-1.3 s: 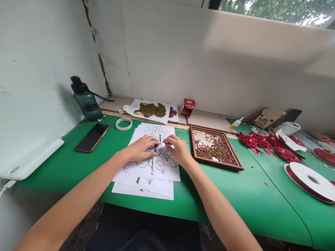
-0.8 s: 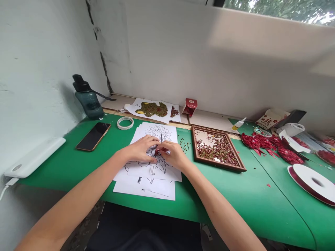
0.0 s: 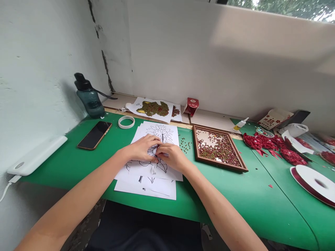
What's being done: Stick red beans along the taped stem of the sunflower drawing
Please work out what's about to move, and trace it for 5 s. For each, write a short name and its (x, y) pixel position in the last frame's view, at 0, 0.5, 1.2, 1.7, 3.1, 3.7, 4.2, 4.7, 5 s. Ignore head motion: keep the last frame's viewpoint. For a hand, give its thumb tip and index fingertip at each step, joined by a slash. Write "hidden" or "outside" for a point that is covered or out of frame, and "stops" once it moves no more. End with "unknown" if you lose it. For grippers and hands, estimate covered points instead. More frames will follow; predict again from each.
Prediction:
red bean: hidden hidden hidden hidden (200, 142) (187, 136) (157, 153) stops
left hand: (157, 161)/(165, 147) (156, 161)/(164, 148) (159, 159)/(164, 147) (161, 151)/(163, 147) (158, 160)/(164, 145) stops
right hand: (160, 154)/(156, 157) (160, 154)/(157, 157) (185, 136)/(182, 135) (207, 141)/(204, 137) (202, 143)/(200, 143) (188, 140)/(186, 140) (162, 156)/(158, 157) stops

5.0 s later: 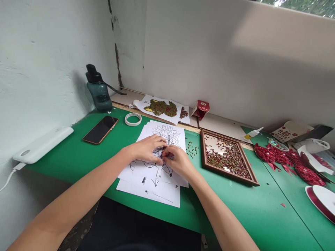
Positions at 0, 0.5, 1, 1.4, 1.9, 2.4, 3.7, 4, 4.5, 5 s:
white tape backing strip: (158, 172) (158, 172) (163, 167) (163, 167) (163, 166) (165, 168) (150, 180) stops
left hand: (163, 164)/(169, 150) (163, 153)/(170, 147) (163, 158)/(169, 149) (163, 157)/(170, 148) (162, 156)/(170, 148) (163, 155)/(169, 148) (163, 164)/(170, 148) (162, 166)/(170, 147) (166, 161)/(170, 148) (166, 162)/(170, 147)
right hand: (167, 159)/(164, 159) (171, 154)/(166, 154) (168, 157)/(164, 157) (170, 153)/(164, 153) (169, 155)/(163, 156) (171, 160)/(163, 163) (213, 153)/(208, 144) (212, 153)/(206, 144) (215, 153)/(208, 145) (209, 152)/(207, 153)

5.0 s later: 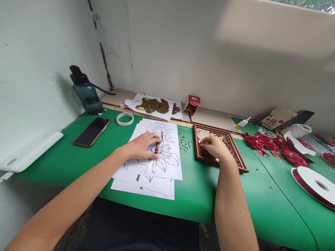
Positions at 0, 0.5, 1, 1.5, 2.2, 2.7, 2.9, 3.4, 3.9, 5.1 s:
red bean: hidden hidden (201, 143) (203, 135) (190, 133) (161, 144) (157, 150) (156, 153) (157, 152) hidden
left hand: (159, 158)/(163, 143) (159, 161)/(163, 142) (160, 165)/(164, 143) (157, 167)/(164, 143) (150, 177)/(164, 142) (154, 173)/(164, 142) stops
right hand: (202, 145)/(200, 146) (203, 145)/(202, 147) (202, 144)/(202, 146) (204, 136)/(202, 137) (192, 136)/(188, 135) (166, 147)/(161, 147) (162, 152)/(158, 154) (159, 153)/(156, 155) (164, 153)/(159, 152) (160, 154)/(159, 152)

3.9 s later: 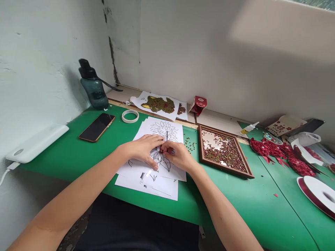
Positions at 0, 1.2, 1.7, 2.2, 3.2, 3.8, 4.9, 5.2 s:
red bean: hidden hidden hidden hidden hidden (207, 141) (181, 142) (171, 142)
left hand: (158, 171)/(167, 140) (158, 171)/(167, 141) (159, 165)/(167, 138) (163, 146)/(167, 138) (165, 151)/(169, 142) (165, 154)/(168, 141) (164, 153)/(170, 140) (164, 147)/(170, 137)
right hand: (169, 153)/(164, 152) (165, 154)/(164, 152) (197, 135)/(195, 129) (209, 134)/(217, 123) (217, 140)/(238, 128) (208, 139)/(226, 123) unknown

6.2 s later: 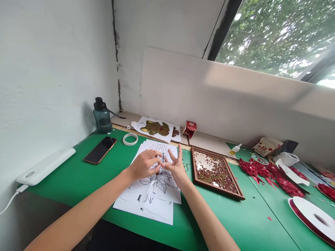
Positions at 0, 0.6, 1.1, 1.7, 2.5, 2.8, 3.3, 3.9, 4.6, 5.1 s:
left hand: (159, 164)/(159, 165) (156, 164)/(157, 164) (155, 160)/(155, 164) (157, 161)/(156, 162) (157, 162)/(156, 162) (157, 163)/(157, 162) (158, 164)/(157, 163) (157, 176)/(160, 164) (155, 179)/(161, 165) (154, 172)/(160, 165)
right hand: (162, 164)/(181, 145) (163, 165)/(181, 145) (165, 163)/(165, 152) (165, 162)/(165, 160) (164, 163)/(164, 159) (162, 165)/(160, 162) (160, 167)/(158, 165) (163, 173)/(157, 173) (162, 177)/(155, 179) (165, 175)/(156, 176)

